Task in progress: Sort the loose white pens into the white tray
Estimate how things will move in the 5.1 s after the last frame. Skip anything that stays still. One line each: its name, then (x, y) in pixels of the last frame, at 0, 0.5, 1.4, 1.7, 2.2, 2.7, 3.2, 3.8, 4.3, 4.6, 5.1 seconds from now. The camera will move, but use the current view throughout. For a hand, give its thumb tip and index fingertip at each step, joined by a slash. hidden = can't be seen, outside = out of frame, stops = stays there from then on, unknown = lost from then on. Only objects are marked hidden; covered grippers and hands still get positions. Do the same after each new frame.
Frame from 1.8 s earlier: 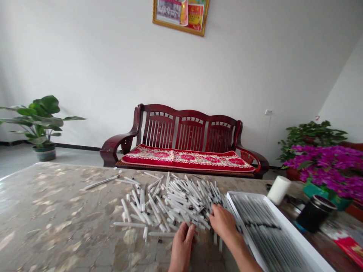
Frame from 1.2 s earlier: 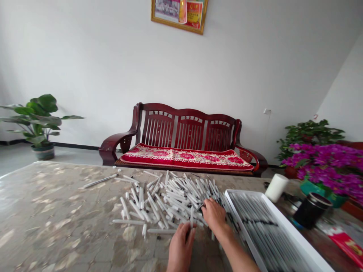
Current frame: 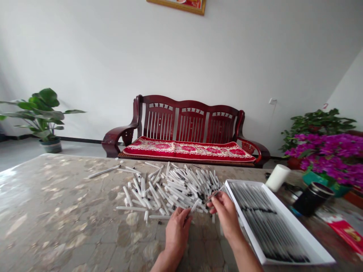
translucent white pen: (193, 209) (183, 207) (185, 207) (187, 208) (183, 205) (182, 203) (184, 206) (186, 207) (187, 207) (187, 207) (189, 209)
thin black ink refill: (213, 196) (215, 205) (215, 210) (217, 209) (205, 203) hidden hidden hidden hidden hidden hidden
left hand: (189, 216)/(194, 215) (187, 203)/(184, 206) (188, 206)/(187, 207) (190, 207)/(188, 207) (186, 205)/(185, 206) (182, 204)/(181, 203) (188, 206)/(185, 204) (190, 206)/(186, 205) (192, 206)/(187, 205) (193, 206)/(188, 206) (194, 209)/(190, 209)
right hand: (211, 196)/(211, 196) (213, 205)/(212, 206) (207, 209)/(205, 208) (208, 209)/(206, 209) (206, 209)/(204, 205) (215, 213)/(212, 210) (214, 212)/(210, 210) (202, 208)/(200, 208) (202, 209)/(201, 209) (202, 209)/(200, 207) (203, 208)/(201, 216)

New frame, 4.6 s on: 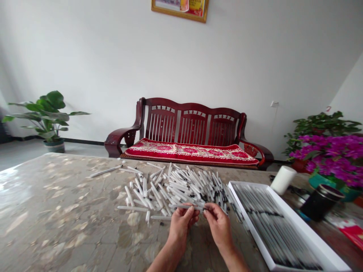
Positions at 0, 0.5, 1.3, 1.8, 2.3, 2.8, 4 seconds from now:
left hand: (196, 207)/(191, 206) (197, 209)/(193, 209) (198, 210)/(194, 211) (199, 210)/(194, 211) (198, 209)/(195, 212) (199, 210)/(196, 213) (193, 206)/(190, 205)
right hand: (205, 210)/(203, 207) (206, 209)/(204, 217) (206, 209)/(204, 219) (209, 208)/(206, 217) (206, 210)/(204, 219) (207, 208)/(205, 219) (226, 211)/(219, 201)

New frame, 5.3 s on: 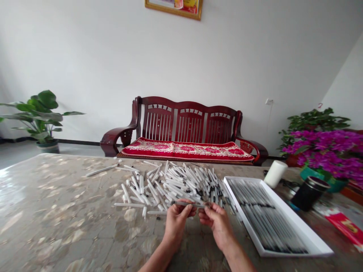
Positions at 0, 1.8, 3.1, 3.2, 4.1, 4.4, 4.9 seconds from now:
thin black ink refill: hidden hidden hidden hidden (211, 219) (208, 228) (211, 220)
left hand: (194, 206)/(191, 204) (201, 211)/(199, 210) (189, 201)/(190, 209) (189, 200)/(189, 208) (180, 202)/(181, 203) (179, 202)/(179, 203) (189, 200)/(189, 207)

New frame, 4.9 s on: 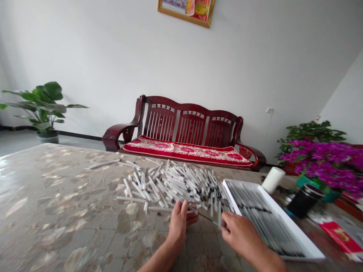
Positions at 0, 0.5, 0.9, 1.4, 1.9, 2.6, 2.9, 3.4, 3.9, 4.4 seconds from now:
right hand: (227, 226)/(223, 229) (209, 200)/(208, 202) (211, 207)/(207, 207) (205, 203)/(202, 202) (201, 203)/(201, 205) (201, 205)/(200, 205) (200, 204)/(199, 205) (203, 202)/(200, 211) stops

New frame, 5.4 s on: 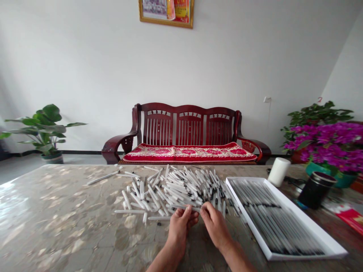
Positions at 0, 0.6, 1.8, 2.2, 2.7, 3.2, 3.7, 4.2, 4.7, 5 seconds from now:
translucent white pen: (189, 209) (191, 208) (181, 203) (181, 204) (186, 204) (190, 206) (198, 205) (256, 200) hidden hidden
left hand: (194, 205)/(191, 211) (197, 208)/(193, 208) (184, 200)/(183, 201) (184, 200)/(184, 200) (187, 202)/(186, 202) (192, 206)/(191, 207) (198, 211)/(193, 204) (204, 218)/(201, 213) (204, 219)/(201, 215) (204, 219)/(201, 216)
right hand: (202, 207)/(201, 216) (204, 205)/(204, 218) (208, 206)/(203, 198) (209, 208)/(206, 206) (205, 208)/(202, 207) (203, 213)/(200, 212) (207, 203)/(208, 201) (260, 188)/(262, 189) (276, 213)/(273, 208) (270, 218)/(272, 215)

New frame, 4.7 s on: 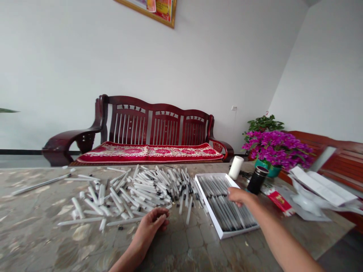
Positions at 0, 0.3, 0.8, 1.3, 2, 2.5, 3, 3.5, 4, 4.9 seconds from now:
translucent white pen: hidden hidden hidden hidden (152, 205) (149, 203) (139, 205) (139, 205) (152, 206) (148, 201)
thin black ink refill: hidden hidden hidden hidden hidden hidden (174, 216) (167, 219) (169, 207) hidden
left hand: (170, 215)/(168, 213) (170, 215)/(167, 213) (163, 212)/(164, 212) (166, 208)/(166, 213) (155, 200)/(154, 202) (153, 200)/(153, 202) (139, 202)/(140, 203) (140, 200)/(140, 203) (156, 199)/(153, 205) (150, 201)/(147, 201)
right hand: (231, 201)/(230, 197) (227, 206)/(228, 203) (190, 202)/(185, 203) (183, 207)/(177, 210) (193, 195)/(191, 197) (194, 199)/(193, 202) (178, 224)/(180, 225) (177, 232)/(178, 232) (170, 207)/(175, 210) (170, 197)/(171, 196)

